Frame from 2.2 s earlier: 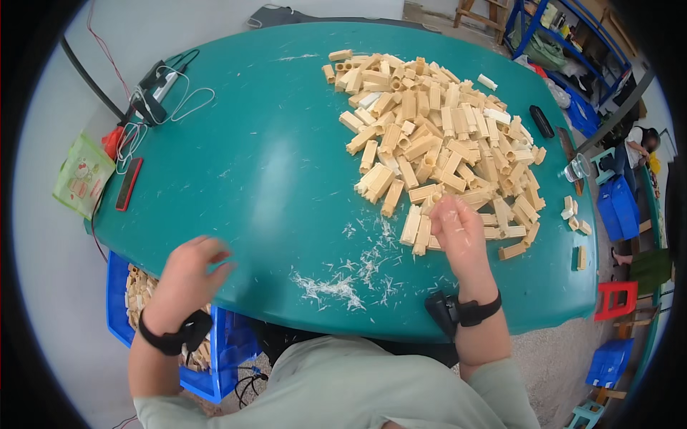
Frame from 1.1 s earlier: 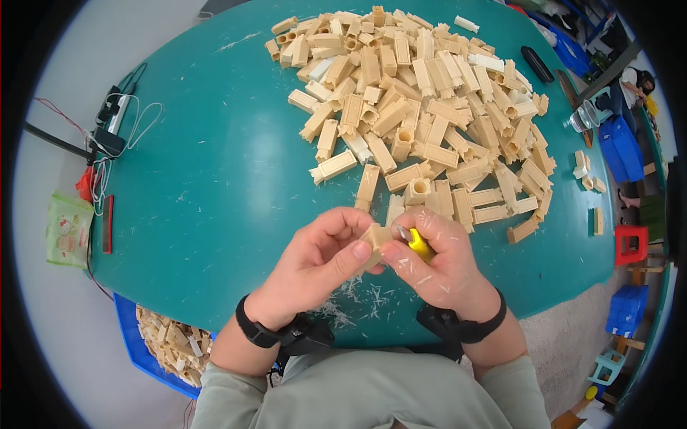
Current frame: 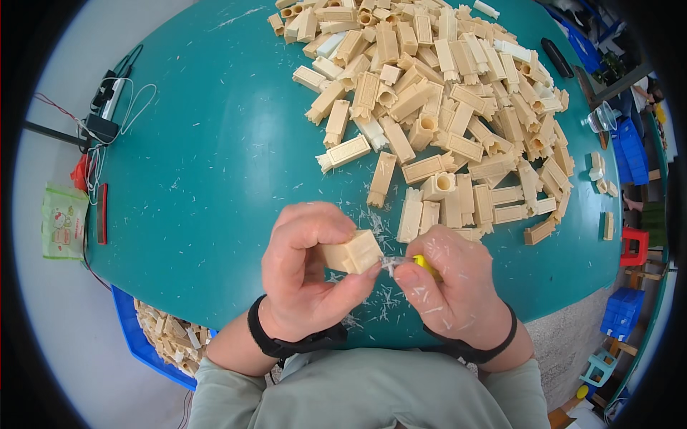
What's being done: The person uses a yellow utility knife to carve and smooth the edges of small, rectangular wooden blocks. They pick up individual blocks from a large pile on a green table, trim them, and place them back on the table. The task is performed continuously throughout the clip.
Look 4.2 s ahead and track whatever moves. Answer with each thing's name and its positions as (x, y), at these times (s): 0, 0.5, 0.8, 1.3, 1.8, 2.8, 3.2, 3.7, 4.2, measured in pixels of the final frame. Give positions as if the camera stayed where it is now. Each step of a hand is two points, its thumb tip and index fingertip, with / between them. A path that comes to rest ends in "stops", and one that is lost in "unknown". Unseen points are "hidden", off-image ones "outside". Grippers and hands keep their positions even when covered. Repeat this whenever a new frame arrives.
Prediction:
yellow utility knife: (421, 262) (427, 252) (423, 271) (424, 268) (438, 263) (427, 243) (426, 265) (429, 260) (431, 249)
beige rectangular block: (352, 253) (373, 280) (356, 261) (356, 269) (364, 281) (352, 256) (356, 258) (363, 273) (359, 255)
left hand: (373, 266)/(343, 232) (391, 289)/(373, 256) (378, 277)/(354, 238) (377, 284)/(356, 246) (381, 300)/(371, 261) (385, 283)/(368, 235) (383, 286)/(360, 232) (372, 295)/(362, 256) (371, 280)/(364, 229)
right hand: (388, 275)/(416, 266) (397, 263)/(422, 252) (390, 285)/(420, 271) (390, 284)/(424, 268) (405, 283)/(435, 267) (402, 255)/(420, 251) (394, 286)/(421, 268) (395, 281)/(426, 260) (408, 265)/(423, 260)

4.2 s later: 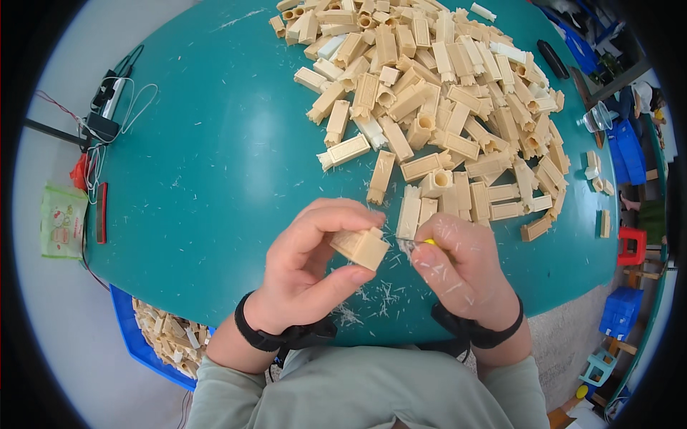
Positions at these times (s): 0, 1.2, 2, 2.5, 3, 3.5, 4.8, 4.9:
yellow utility knife: (429, 242) (410, 233) (425, 232) (416, 229) (440, 257) (422, 255) (453, 282) (470, 281)
beige rectangular block: (361, 247) (321, 219) (378, 221) (373, 222) (390, 260) (377, 265) (412, 296) (429, 294)
left hand: (372, 271)/(365, 221) (330, 227)/(305, 191) (375, 238)/(357, 200) (374, 248)/(356, 204) (392, 288)/(369, 245) (378, 275)/(370, 226) (401, 290)/(395, 252) (417, 287)/(409, 244)
right hand: (408, 257)/(422, 254) (380, 254)/(394, 221) (394, 241)/(413, 219) (386, 238)/(399, 218) (397, 281)/(411, 247) (387, 275)/(396, 247) (425, 308)/(440, 268) (449, 307)/(460, 268)

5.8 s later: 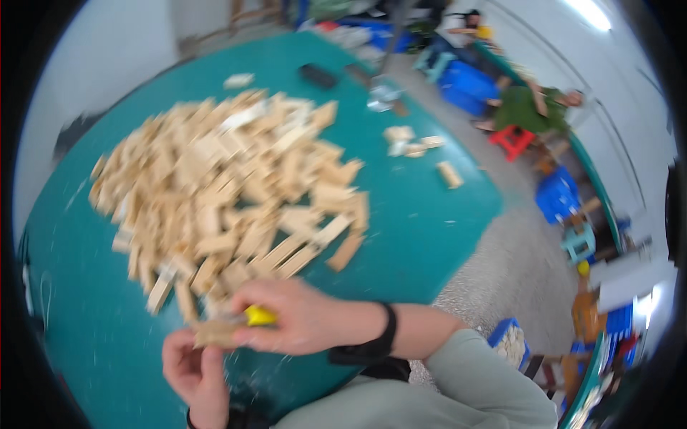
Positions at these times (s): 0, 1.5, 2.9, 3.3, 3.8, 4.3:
yellow utility knife: (259, 315) (223, 312) (237, 346) (237, 350) (234, 341) (247, 314)
beige rectangular block: (219, 334) (188, 327) (190, 325) (195, 325) (194, 327) (208, 332)
left hand: (212, 346)/(195, 336) (183, 342)/(174, 331) (205, 358)/(187, 359) (212, 358)/(194, 361) (209, 357)/(194, 363) (207, 361)/(188, 355)
right hand: (245, 339)/(242, 309) (208, 328)/(213, 306) (225, 364)/(231, 345) (225, 371)/(231, 350) (222, 362)/(231, 341) (225, 337)/(233, 312)

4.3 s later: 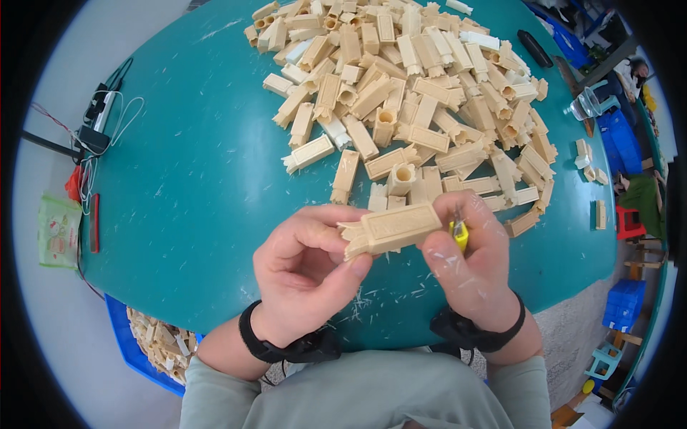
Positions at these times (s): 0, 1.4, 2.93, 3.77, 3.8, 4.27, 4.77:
yellow utility knife: (459, 233) (470, 239) (421, 242) (445, 264) (444, 264) (445, 261) (436, 232)
beige rectangular block: (393, 230) (389, 250) (374, 269) (372, 274) (372, 274) (373, 268) (331, 218)
left hand: (362, 263)/(346, 245) (349, 220)/(368, 236) (363, 284)/(354, 244) (377, 298)/(375, 252) (377, 297)/(376, 250) (378, 284)/(377, 246) (346, 221)/(339, 187)
right hand: (416, 246)/(434, 221) (431, 245)/(409, 233) (385, 261)/(383, 262) (401, 286)/(407, 259) (400, 292)/(408, 261) (399, 274)/(403, 259) (398, 240)/(397, 237)

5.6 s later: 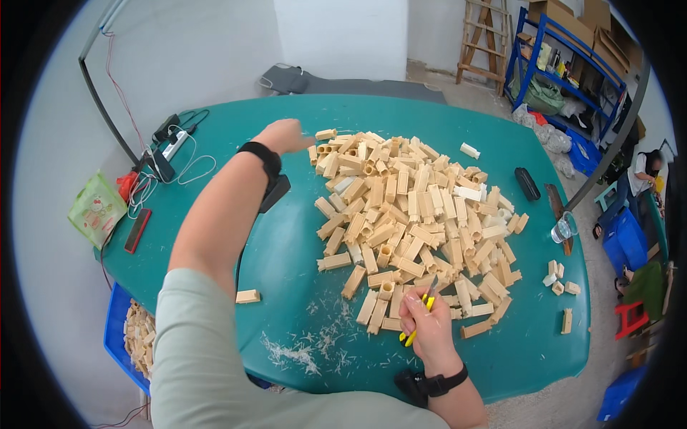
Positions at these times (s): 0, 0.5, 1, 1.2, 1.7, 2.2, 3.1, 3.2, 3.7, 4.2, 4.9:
yellow utility knife: (423, 310) (429, 307) (425, 307) (428, 303) (436, 303) (428, 303) (421, 308) (423, 307) (427, 308) (421, 297) (421, 282)
pile of beige blocks: (413, 218) (413, 218) (413, 218) (413, 218) (414, 236) (406, 245) (405, 252) (404, 253) (415, 243) stops
left hand: (312, 142)/(297, 135) (281, 158)/(273, 143) outside outside (372, 142)/(360, 139) (357, 193)/(351, 188) (328, 216)/(319, 215) (315, 218)/(303, 214) (302, 280)/(291, 257) (229, 306)/(235, 288) (327, 370)/(345, 363)
right hand: (409, 298)/(409, 298) (424, 289)/(423, 291) (422, 283)/(420, 287) (422, 285)/(421, 289) (432, 293)/(430, 297) (421, 289)/(421, 292) (408, 293)/(405, 294) (410, 293)/(407, 294) (418, 290)/(415, 293) (399, 289)/(398, 285) (407, 277)/(399, 277)

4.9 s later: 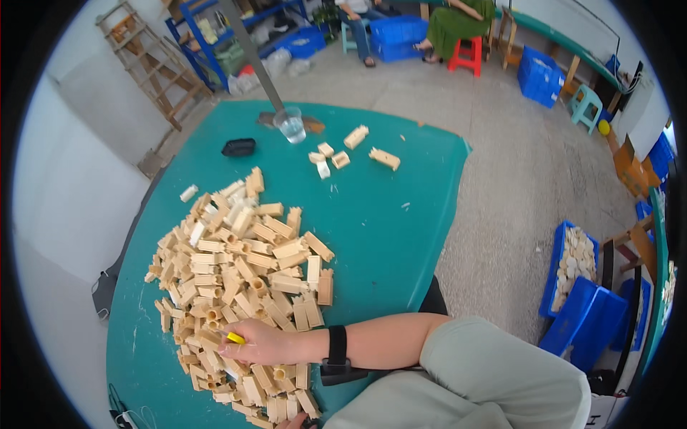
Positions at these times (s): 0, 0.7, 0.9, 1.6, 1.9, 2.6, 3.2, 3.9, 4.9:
yellow utility knife: (235, 338) (233, 329) (238, 343) outside (250, 421) (313, 352) (260, 376) (239, 387) (240, 387)
beige rectangular block: hidden hidden hidden hidden hidden (282, 380) (252, 396) (251, 415) (249, 415)
left hand: (310, 428)/(305, 415) outside/(320, 415) outside/(322, 414) outside outside outside outside/(236, 428) (250, 424)/(236, 412) (250, 422)/(238, 412)
right hand: (220, 353)/(224, 354) (217, 340)/(224, 339) (220, 356)/(227, 354) outside outside/(253, 428) (299, 372)/(294, 354) (252, 403)/(248, 380) (236, 412)/(240, 397) (239, 412)/(235, 402)

